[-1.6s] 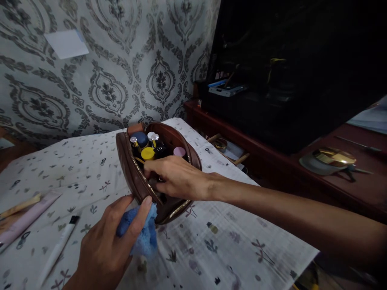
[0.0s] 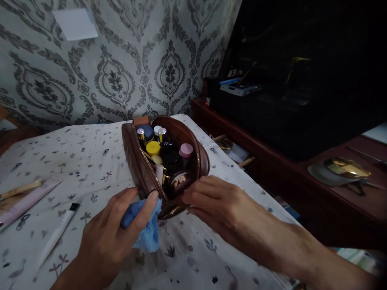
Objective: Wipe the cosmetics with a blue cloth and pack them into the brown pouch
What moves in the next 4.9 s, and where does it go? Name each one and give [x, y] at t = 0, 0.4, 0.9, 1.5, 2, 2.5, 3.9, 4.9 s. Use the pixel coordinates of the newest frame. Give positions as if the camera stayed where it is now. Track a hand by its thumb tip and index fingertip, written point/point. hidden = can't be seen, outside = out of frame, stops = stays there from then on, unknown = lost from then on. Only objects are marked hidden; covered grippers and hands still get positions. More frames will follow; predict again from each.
blue cloth: [145, 225] [146, 223] [107, 239] [81, 218] [100, 236] [103, 235] [85, 234] [47, 255]
white tube with black cap: [59, 233] [59, 233] [59, 233] hidden hidden hidden [104, 219] [90, 225]
left hand: [130, 216]/[155, 197] [130, 215]/[156, 197] [96, 233]/[110, 224] [65, 233]/[73, 222] [85, 238]/[94, 227] [103, 249]/[98, 226] [85, 236]/[93, 218] [53, 238]/[67, 213]
right hand: [186, 205]/[178, 212] [194, 210]/[178, 199] [180, 236]/[166, 227] [74, 247]/[83, 226] unknown

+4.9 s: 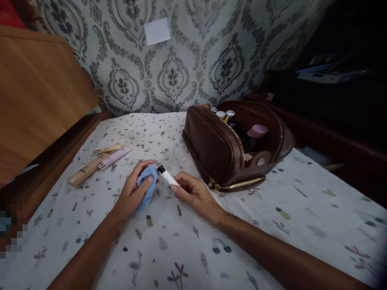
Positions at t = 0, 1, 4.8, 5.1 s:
blue cloth: [147, 184] [149, 187] [263, 196] [257, 200]
white tube with black cap: [168, 177] [173, 186] hidden [374, 120]
left hand: [153, 173]/[155, 163] [158, 177]/[158, 182] [258, 190]/[258, 160] [257, 203]/[267, 174]
right hand: [170, 185]/[174, 190] [176, 188]/[170, 182] unknown

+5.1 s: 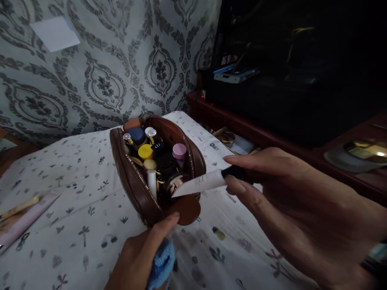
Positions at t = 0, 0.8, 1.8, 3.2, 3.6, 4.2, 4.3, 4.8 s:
blue cloth: [162, 263] hidden [166, 262] hidden [14, 270] [29, 204] [30, 204] outside
white tube with black cap: [207, 182] [164, 186] [163, 189] [162, 184] stops
right hand: [225, 176]/[222, 160] [168, 175]/[158, 173] [169, 178]/[157, 174] unknown

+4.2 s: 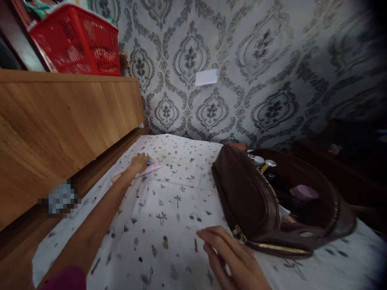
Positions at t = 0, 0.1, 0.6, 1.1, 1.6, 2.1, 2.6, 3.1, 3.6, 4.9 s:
blue cloth: [149, 162] [149, 162] [153, 166] [171, 207] [185, 212] [166, 198] [184, 199] [176, 193] [171, 193] [176, 204]
slim beige tube with silver cap: [151, 163] [153, 163] [160, 165] [187, 205] [194, 222] [189, 210] [192, 212] [189, 210] [183, 207] [194, 213]
left hand: [151, 163]/[149, 159] [152, 162]/[150, 158] [159, 153]/[160, 157] [180, 192]/[175, 190] [190, 215]/[192, 214] [172, 189]/[168, 180] [179, 206]/[186, 195] [172, 198]/[178, 193] [168, 194]/[172, 190] [179, 207]/[174, 206]
right hand: [213, 247]/[196, 237] [198, 236]/[183, 231] [193, 221]/[188, 219] [197, 226]/[196, 219] [197, 229]/[194, 226] [201, 224]/[197, 218] [200, 223]/[199, 216] [202, 225]/[197, 220] [202, 226]/[195, 222] [204, 216]/[202, 216]

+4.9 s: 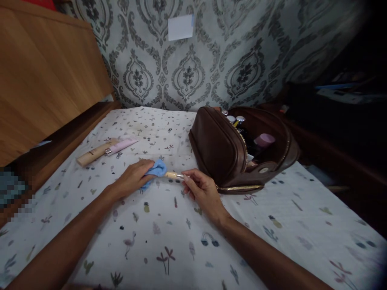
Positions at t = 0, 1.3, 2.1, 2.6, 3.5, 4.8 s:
blue cloth: [155, 172] [150, 175] [150, 176] [161, 173] [174, 195] [163, 186]
slim beige tube with silver cap: [173, 176] [170, 180] [171, 182] [170, 183] hidden [190, 190]
left hand: [158, 173]/[153, 174] [155, 177]/[153, 177] [154, 178]/[151, 178] [162, 177]/[163, 176] [178, 195]/[176, 186] [170, 182]/[164, 177]
right hand: [182, 175]/[180, 177] [182, 183]/[181, 169] [178, 186]/[179, 175] [181, 184]/[179, 176] [176, 232]/[171, 215] [213, 186]/[224, 208]

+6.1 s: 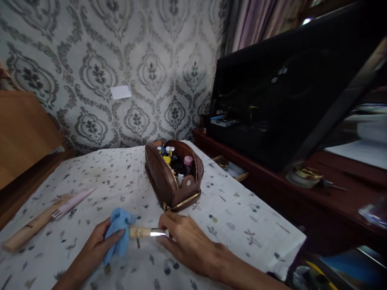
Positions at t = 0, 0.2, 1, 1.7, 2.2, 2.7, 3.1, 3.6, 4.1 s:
blue cloth: [119, 232] [116, 231] [115, 226] [114, 229] [99, 214] [72, 205] [80, 206] [99, 207] [90, 204]
slim beige tube with silver cap: [144, 233] [145, 229] [179, 159] [173, 162] [168, 164] [168, 164] hidden hidden hidden
pink tube with silver cap: [73, 202] [73, 202] [73, 202] [73, 202] [73, 202] [73, 202] [89, 193] [86, 198] [105, 206]
left hand: [124, 225]/[126, 221] [118, 219]/[120, 222] [120, 217]/[119, 216] [119, 222]/[122, 222] [107, 205]/[102, 208] [72, 210]/[73, 210] [82, 205]/[84, 201] [99, 206]/[105, 197] [88, 199]/[91, 196]
right hand: [160, 238]/[161, 236] [166, 239]/[169, 241] [186, 166]/[188, 169] [175, 171]/[179, 174] [156, 207]/[159, 214] [127, 249]/[135, 246] [130, 236]/[134, 247] unknown

